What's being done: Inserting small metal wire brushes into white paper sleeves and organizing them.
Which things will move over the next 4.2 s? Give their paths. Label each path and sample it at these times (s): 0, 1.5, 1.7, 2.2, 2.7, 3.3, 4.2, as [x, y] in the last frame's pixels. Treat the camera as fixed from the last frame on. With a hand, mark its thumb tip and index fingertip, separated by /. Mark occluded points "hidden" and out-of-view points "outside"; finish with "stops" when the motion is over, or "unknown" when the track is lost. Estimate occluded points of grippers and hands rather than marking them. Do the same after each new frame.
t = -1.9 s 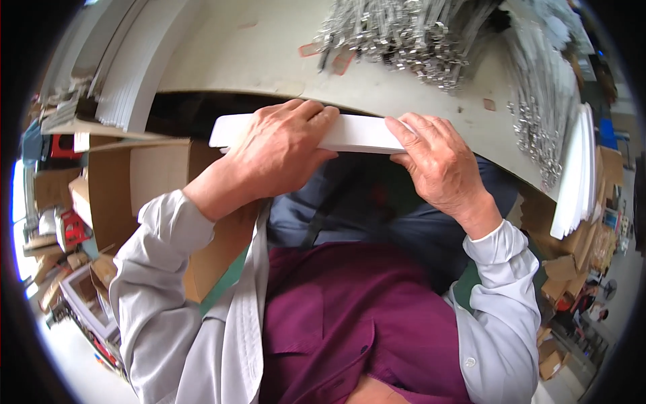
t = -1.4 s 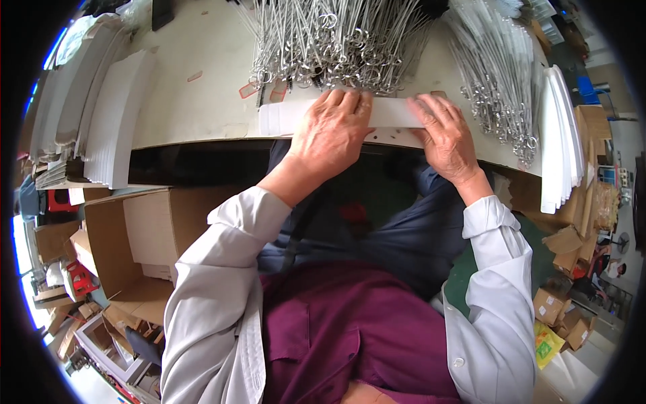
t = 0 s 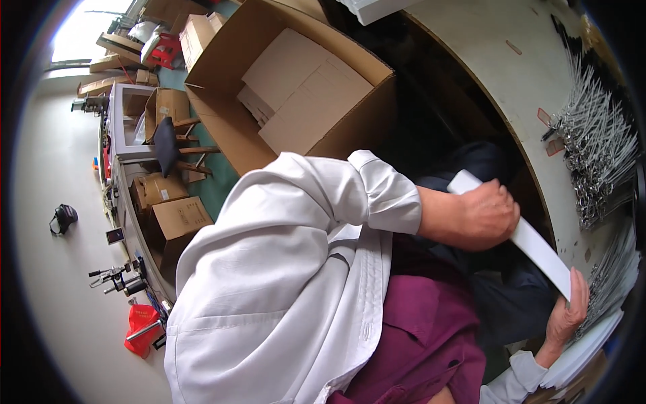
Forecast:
long white paper sleeve: [521, 232] [501, 238] [498, 241] [496, 243] [483, 234] [481, 242] [483, 236]
left hand: [499, 230]/[502, 213] [487, 253]/[498, 222] [482, 255]/[499, 228] [484, 254]/[496, 232] [475, 242]/[490, 213] [474, 248]/[480, 230] [477, 248]/[485, 221]
right hand: [570, 285]/[576, 267] [503, 244]/[494, 243] [499, 246]/[490, 246] [501, 245]/[505, 230] [492, 234]/[492, 225] [492, 239]/[489, 242] [484, 242]/[493, 226]

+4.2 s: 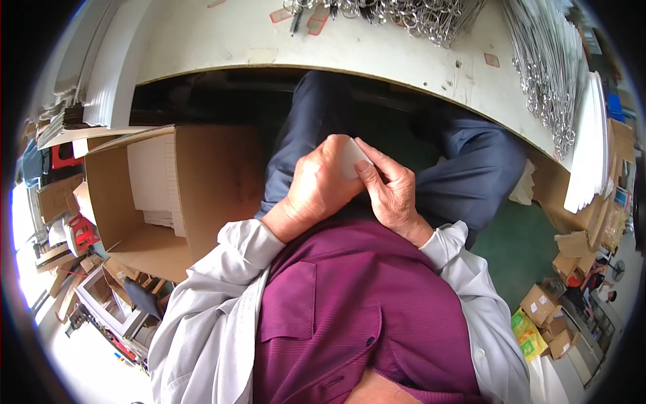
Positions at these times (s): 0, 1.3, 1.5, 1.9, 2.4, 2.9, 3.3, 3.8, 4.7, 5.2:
long white paper sleeve: [352, 159] [208, 45] [228, 31] stops
small bunch of black-tipped wire brushes: hidden hidden hidden hidden outside hidden outside [482, 20] [481, 50] [501, 57]
left hand: [364, 170]/[346, 143] [245, 15]/[208, 28] outside [364, 10]/[363, 1] outside unknown
right hand: [357, 163]/[357, 140] [452, 75]/[451, 69] [448, 72]/[446, 67] [440, 66]/[441, 66] outside outside outside [505, 6]/outside [504, 19]/[481, 28] [522, 37]/[486, 22]

